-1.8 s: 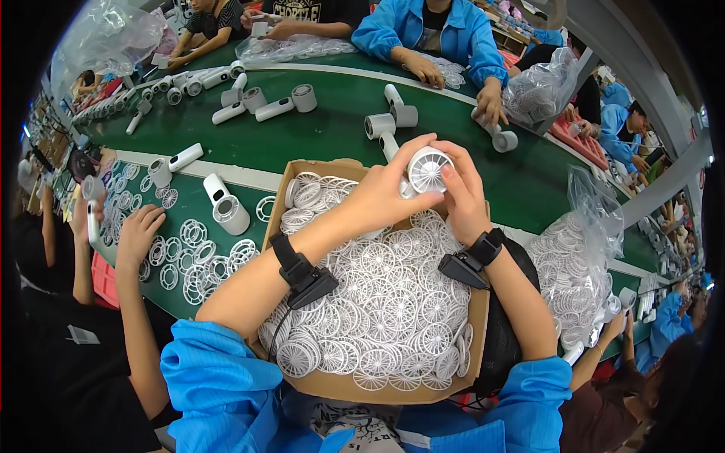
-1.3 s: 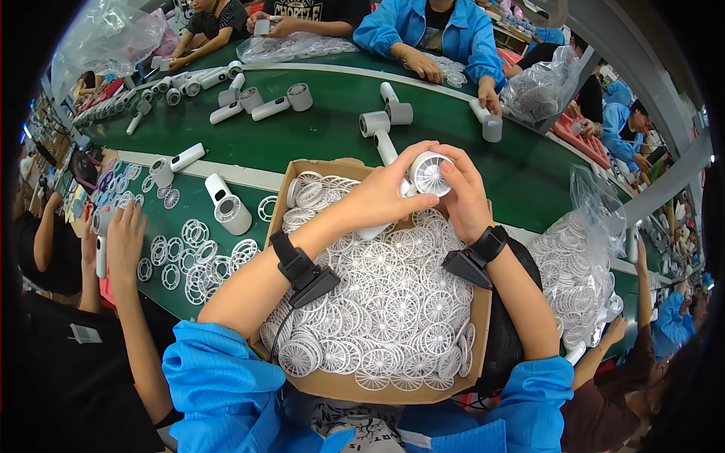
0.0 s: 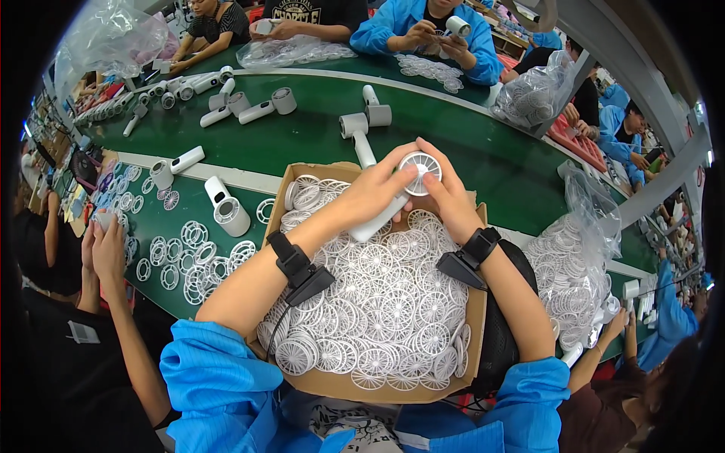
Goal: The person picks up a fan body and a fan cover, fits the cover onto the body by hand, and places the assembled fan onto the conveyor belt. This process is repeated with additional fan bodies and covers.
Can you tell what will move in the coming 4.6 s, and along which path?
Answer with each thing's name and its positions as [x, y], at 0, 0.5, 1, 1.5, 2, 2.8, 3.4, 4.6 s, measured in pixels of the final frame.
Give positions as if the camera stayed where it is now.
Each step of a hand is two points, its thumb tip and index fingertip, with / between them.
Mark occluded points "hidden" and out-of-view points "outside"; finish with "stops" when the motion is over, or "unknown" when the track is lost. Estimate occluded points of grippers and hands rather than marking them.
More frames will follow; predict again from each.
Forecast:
white handheld fan with grille: [401, 195] [402, 192] [400, 193] [397, 189] [397, 188] [400, 194] [399, 195] [421, 230]
left hand: [423, 181]/[422, 153] [409, 157]/[423, 151] [411, 157]/[426, 154] [402, 148]/[420, 148] [402, 146]/[419, 146] [405, 152]/[425, 156] [407, 154]/[425, 156] [436, 189]/[455, 195]
right hand: [422, 175]/[418, 146] [421, 178]/[418, 147] [456, 157]/[431, 144] [453, 158]/[431, 146] [455, 159]/[434, 144] [453, 160]/[433, 151] [454, 160]/[432, 150] [481, 151]/[423, 146]

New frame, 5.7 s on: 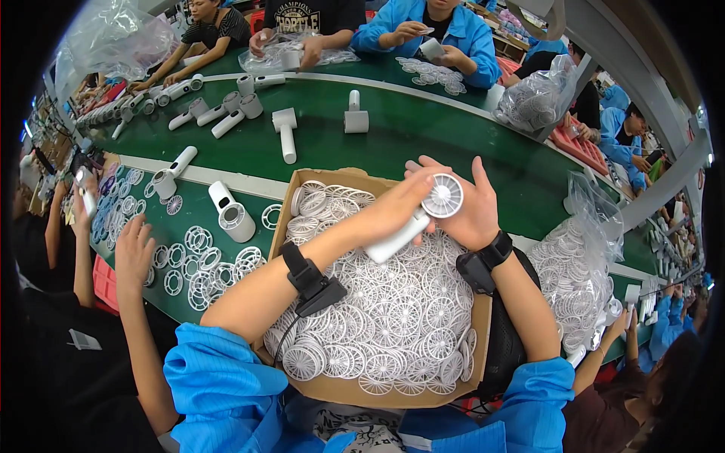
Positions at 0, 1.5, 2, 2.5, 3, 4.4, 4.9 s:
white handheld fan with grille: [423, 216] [440, 246] [419, 197] [331, 140] stops
white handheld fan body: hidden [562, 197] [562, 197] [562, 197] [572, 201] [380, 152] [379, 156]
left hand: [428, 169]/[445, 174] [446, 199]/[465, 234] [404, 159]/[429, 179] [403, 167]/[404, 140] [431, 196]/[441, 182] [396, 147]/[385, 141] [386, 145]/[350, 119]
right hand: [481, 159]/[423, 162] [486, 162]/[457, 163] [471, 160]/[429, 157] [462, 163]/[432, 161] [573, 190]/[572, 191] [388, 250]/[373, 224] [387, 279]/[355, 262]

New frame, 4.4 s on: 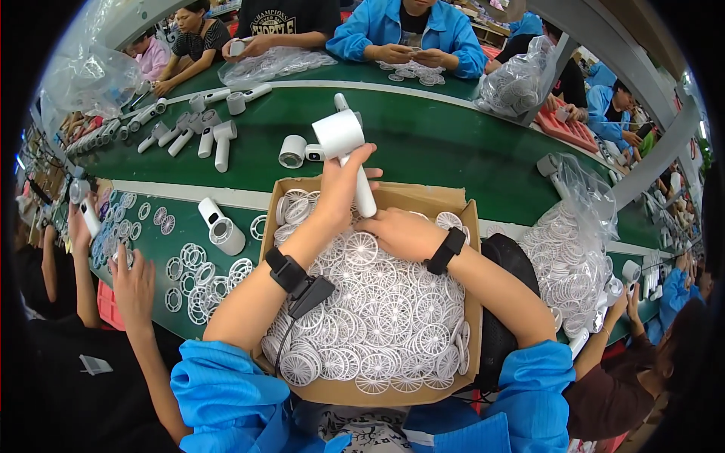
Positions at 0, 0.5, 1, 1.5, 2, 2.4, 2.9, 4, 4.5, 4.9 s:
white handheld fan body: [347, 156] [347, 160] [367, 158] [359, 161] [360, 159] [363, 160] [372, 174] [384, 191] [391, 181] [388, 183]
round white spoked fan cover: hidden hidden hidden [379, 263] [411, 160] [402, 161] [405, 159] [399, 161] [403, 162] [404, 168]
left hand: [369, 148]/[360, 143] [359, 147]/[324, 124] [382, 158]/[352, 110] [373, 156]/[340, 118] [388, 162]/[342, 115] [392, 166]/[345, 110] [387, 174]/[365, 129] [402, 190]/[390, 143] [388, 161]/[391, 130] [409, 186]/[397, 138]
right hand: [374, 251]/[356, 226] [375, 280]/[340, 266] [373, 277]/[358, 271] [375, 277]/[363, 268] [415, 159]/[414, 145] [405, 170]/[413, 149] [400, 178]/[403, 150] [402, 178]/[398, 155] [403, 172]/[402, 140] [413, 159]/[402, 144]

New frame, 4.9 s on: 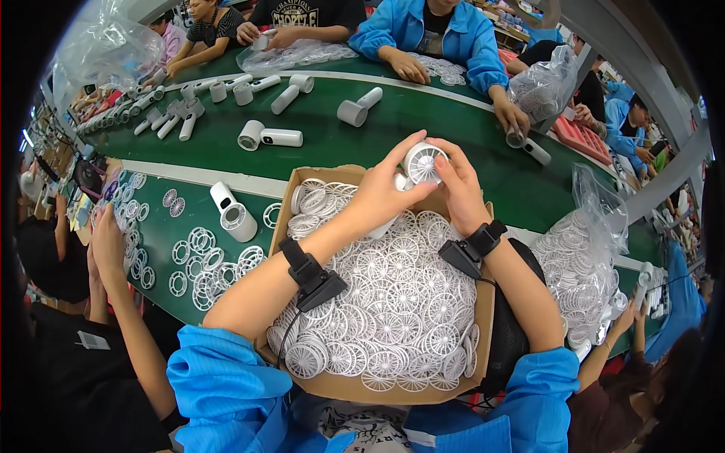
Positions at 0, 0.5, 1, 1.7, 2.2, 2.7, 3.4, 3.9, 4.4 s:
white handheld fan body: [411, 179] [367, 144] stops
left hand: [431, 184]/[421, 135] [394, 158]/[379, 130] [403, 201]/[413, 199] [389, 207]/[405, 202] [388, 207]/[397, 203] [385, 210]/[391, 206] [390, 216]/[392, 207] [387, 223]/[386, 211] [398, 227]/[390, 212]
right hand: [436, 157]/[425, 141] [419, 169]/[411, 179] [392, 230]/[390, 229] [388, 224]/[395, 228] [393, 221]/[403, 224] [398, 211]/[406, 215] [400, 218]/[399, 213] [397, 245]/[390, 213] [396, 251]/[389, 215]

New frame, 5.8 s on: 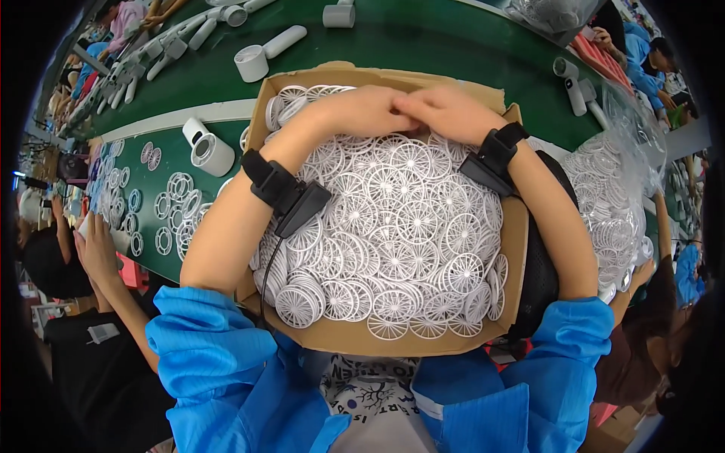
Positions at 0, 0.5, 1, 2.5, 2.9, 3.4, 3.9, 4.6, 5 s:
white handheld fan body: [570, 83] [570, 83] [570, 83] [570, 83] [570, 83] [570, 83] [570, 83] [570, 83] [558, 75]
left hand: [419, 128]/[415, 125] [434, 91]/[430, 97] [435, 80]/[433, 97] [494, 154]/[469, 132] [511, 137]/[508, 120] [501, 124]/[494, 113] [503, 123]/[490, 111] [469, 80]/[476, 88] [456, 62]/[463, 69]
right hand: [398, 103]/[414, 123] [340, 241]/[366, 236] [345, 192]/[368, 191] outside/[476, 30] unknown

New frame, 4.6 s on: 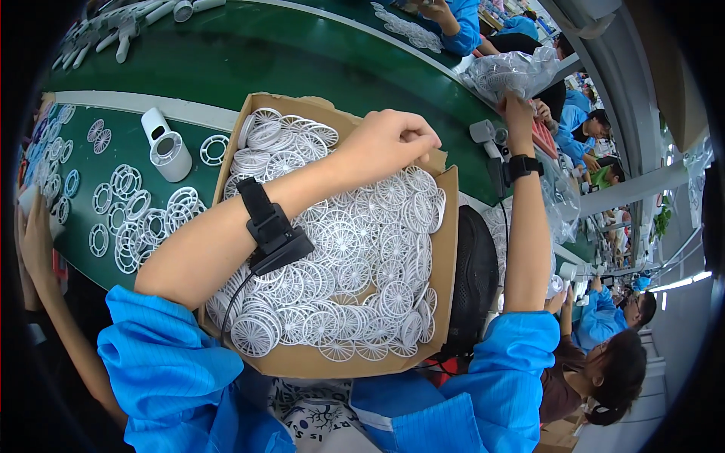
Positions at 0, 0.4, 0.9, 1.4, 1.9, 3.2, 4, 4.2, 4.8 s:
white handheld fan body: [487, 138] [488, 136] [468, 95] [359, 56] [361, 70] [396, 88] [390, 88] [390, 86] [380, 94]
round white spoked fan cover: hidden hidden hidden hidden [370, 166] [406, 117] stops
left hand: [431, 143]/[432, 148] [424, 126]/[425, 131] [423, 140]/[418, 141] [380, 85]/[362, 66] [378, 73]/[337, 31] [407, 117]/[381, 30] [396, 111]/[374, 23] [398, 108]/[375, 23] [392, 106]/[371, 35]
right hand: [504, 94]/[502, 105] [487, 147]/[497, 138] [464, 117]/[474, 113] [361, 202]/[353, 176] [370, 155]/[363, 148] [413, 121]/[404, 105] [411, 130]/[392, 106] [422, 128]/[396, 105] [415, 124]/[396, 103]

